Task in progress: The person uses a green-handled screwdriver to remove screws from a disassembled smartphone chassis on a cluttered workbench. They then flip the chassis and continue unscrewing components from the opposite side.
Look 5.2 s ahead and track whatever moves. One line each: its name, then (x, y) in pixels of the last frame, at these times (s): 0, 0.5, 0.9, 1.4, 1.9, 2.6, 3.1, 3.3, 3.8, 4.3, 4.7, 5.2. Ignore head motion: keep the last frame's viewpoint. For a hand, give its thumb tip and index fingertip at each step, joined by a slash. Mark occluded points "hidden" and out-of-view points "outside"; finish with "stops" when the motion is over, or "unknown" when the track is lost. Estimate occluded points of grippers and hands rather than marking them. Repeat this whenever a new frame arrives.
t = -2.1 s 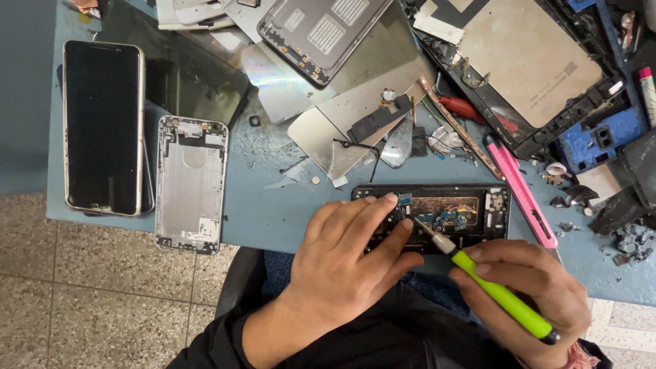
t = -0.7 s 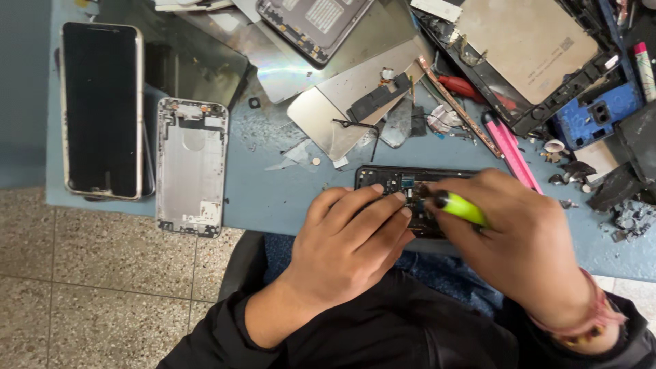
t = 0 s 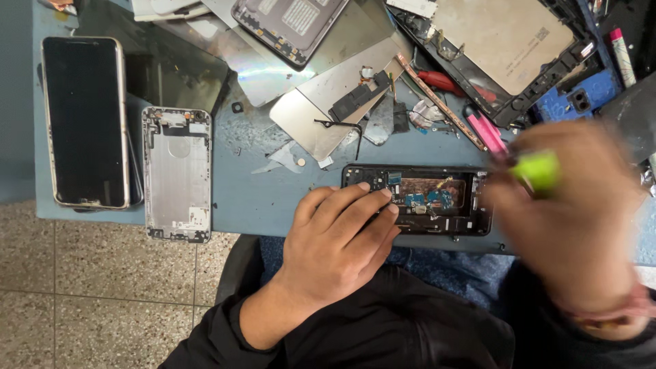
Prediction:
green-handled screwdriver: (533, 170) (618, 281) (518, 284) (538, 283) (467, 261) (545, 270) (521, 261) (515, 257) (500, 253) (500, 231) (480, 224) (473, 234)
left hand: (393, 230)/(393, 211) (416, 253)/(421, 229) (422, 244)/(423, 219) (416, 247)/(422, 213) (405, 236)/(411, 215) (413, 231)/(406, 195) (414, 225)/(412, 193) (401, 232)/(403, 202) (283, 213)/(274, 190) (265, 186)/(248, 162) (239, 189)/(194, 160) (234, 187)/(173, 143)
right hand: (497, 178)/(510, 167) (639, 260)/(604, 247) (474, 263)/(499, 258) (494, 226)/(502, 227) (433, 229)/(439, 205) (496, 216)/(503, 220) (476, 219)/(482, 213) (471, 215)/(478, 207) (458, 219)/(463, 203) (438, 245)/(455, 194) (432, 236)/(454, 214) (429, 240)/(460, 226)

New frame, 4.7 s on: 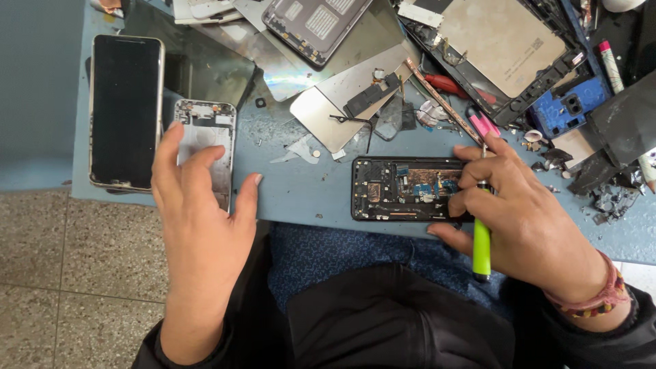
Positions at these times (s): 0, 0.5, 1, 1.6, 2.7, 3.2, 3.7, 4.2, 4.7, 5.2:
green-handled screwdriver: (482, 220) (475, 230) (587, 162) (587, 130) (524, 258) (513, 255) (509, 254) (498, 243) (546, 236) (600, 243)
black phone chassis with blue circuit board: (424, 189) (424, 194) (510, 102) (516, 52) (526, 59) stops
silver phone back housing: (203, 161) (214, 162) (323, 215) (413, 164) (420, 190) (420, 190) (420, 190) (419, 193) (421, 189) (433, 194)
left hand: (255, 182)/(216, 152) (250, 180)/(199, 134) (319, 258)/(312, 187) (412, 215)/(462, 179) (440, 235)/(449, 198) (457, 258)/(456, 233) (455, 258)/(455, 225) (391, 236)/(398, 179) (396, 228)/(399, 173) (407, 232)/(388, 182)
right hand: (435, 232)/(457, 211) (433, 236)/(463, 221) (515, 156)/(571, 152) (533, 120)/(585, 120) (501, 262)/(510, 253) (534, 258)/(510, 253) (534, 260)/(510, 247) (454, 253)/(485, 245) (503, 243)/(529, 242) (588, 247)/(588, 222)

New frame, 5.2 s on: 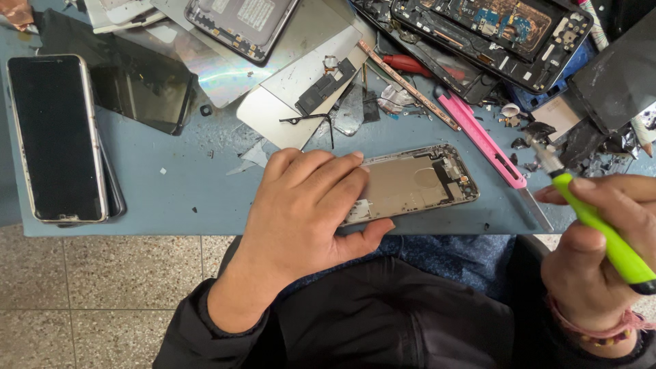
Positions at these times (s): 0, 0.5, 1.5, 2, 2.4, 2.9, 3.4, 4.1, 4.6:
green-handled screwdriver: (592, 217) (497, 215) (485, 215) (460, 219) (487, 221) (518, 211) (547, 212) (581, 214) (547, 220)
left hand: (387, 227)/(361, 176) (389, 234)/(368, 182) (386, 235)/(373, 184) (390, 235)/(374, 183) (387, 234)/(376, 185) (394, 235)/(369, 186) (387, 236)/(374, 187) (388, 236)/(376, 188) (396, 236)/(371, 184)
right hand: (580, 224)/(579, 195) (481, 217)/(503, 210) (466, 217)/(486, 208) (445, 231)/(447, 227) (473, 226)/(489, 218) (499, 201)/(513, 199) (533, 202)/(547, 202) (577, 226)/(571, 222) (526, 210)/(563, 210)

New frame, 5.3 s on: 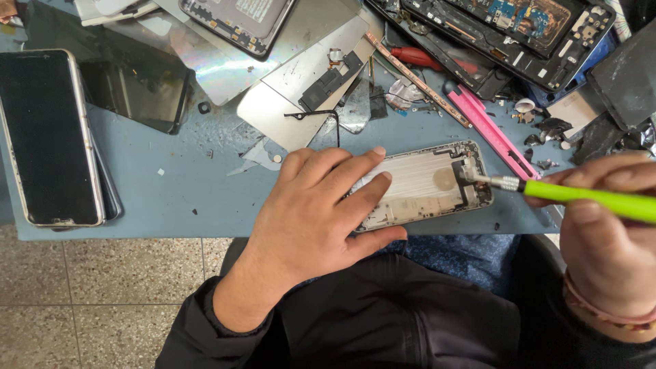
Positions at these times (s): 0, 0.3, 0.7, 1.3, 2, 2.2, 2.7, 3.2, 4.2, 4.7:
green-handled screwdriver: (579, 197) (582, 171) (571, 163) (574, 192) (527, 212) (526, 211) (523, 211) (516, 215) (520, 204) (512, 203)
left hand: (400, 237)/(381, 184) (391, 237)/(383, 185) (392, 238)/(382, 185) (397, 238)/(383, 188) (397, 243)/(388, 188) (399, 243)/(388, 188) (402, 244)/(388, 188) (403, 243)/(388, 186) (412, 244)/(389, 189) (412, 245)/(388, 193)
right hand: (590, 208)/(609, 196) (614, 183)/(613, 167) (588, 174)/(596, 156) (569, 203)/(615, 192) (519, 213)/(572, 223) (520, 215)/(569, 226) (516, 218)/(568, 228) (501, 220)/(545, 226) (506, 207)/(542, 223) (494, 215)/(513, 220)

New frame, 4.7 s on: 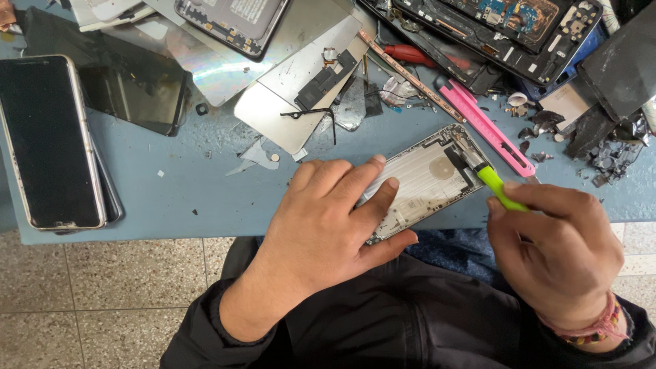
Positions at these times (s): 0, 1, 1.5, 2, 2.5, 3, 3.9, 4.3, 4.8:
right hand: (491, 209)/(509, 214) (497, 202)/(506, 192) (501, 203)/(511, 182) (509, 197)/(518, 170) (502, 198)/(517, 175) (496, 198)/(504, 190) (500, 191)/(509, 173) (491, 194)/(498, 181) (495, 198)/(500, 186)

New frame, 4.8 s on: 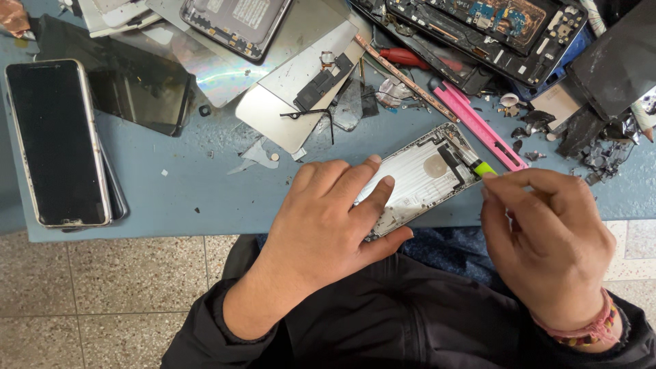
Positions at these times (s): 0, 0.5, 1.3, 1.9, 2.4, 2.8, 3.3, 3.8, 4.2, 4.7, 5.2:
green-handled screwdriver: (500, 184) (500, 185) (502, 185) (509, 188) (502, 187) (479, 211) (459, 222) (492, 206) (544, 189) (563, 202) (529, 191)
left hand: (405, 237)/(385, 183) (405, 237)/(385, 184) (404, 236)/(384, 185) (396, 235)/(383, 183) (397, 235)/(384, 182) (403, 244)/(380, 183) (375, 210)/(386, 188) (365, 205)/(380, 182) (392, 225)/(387, 172) (393, 238)/(391, 174) (392, 237)/(391, 177)
right hand: (491, 197)/(495, 185) (491, 199)/(491, 183) (492, 184)/(499, 170) (502, 190)/(508, 185) (493, 194)/(501, 185) (473, 217)/(478, 207) (454, 230)/(454, 217) (488, 213)/(497, 200) (564, 193)/(553, 183) (525, 199)/(533, 175) (501, 179)/(512, 177)

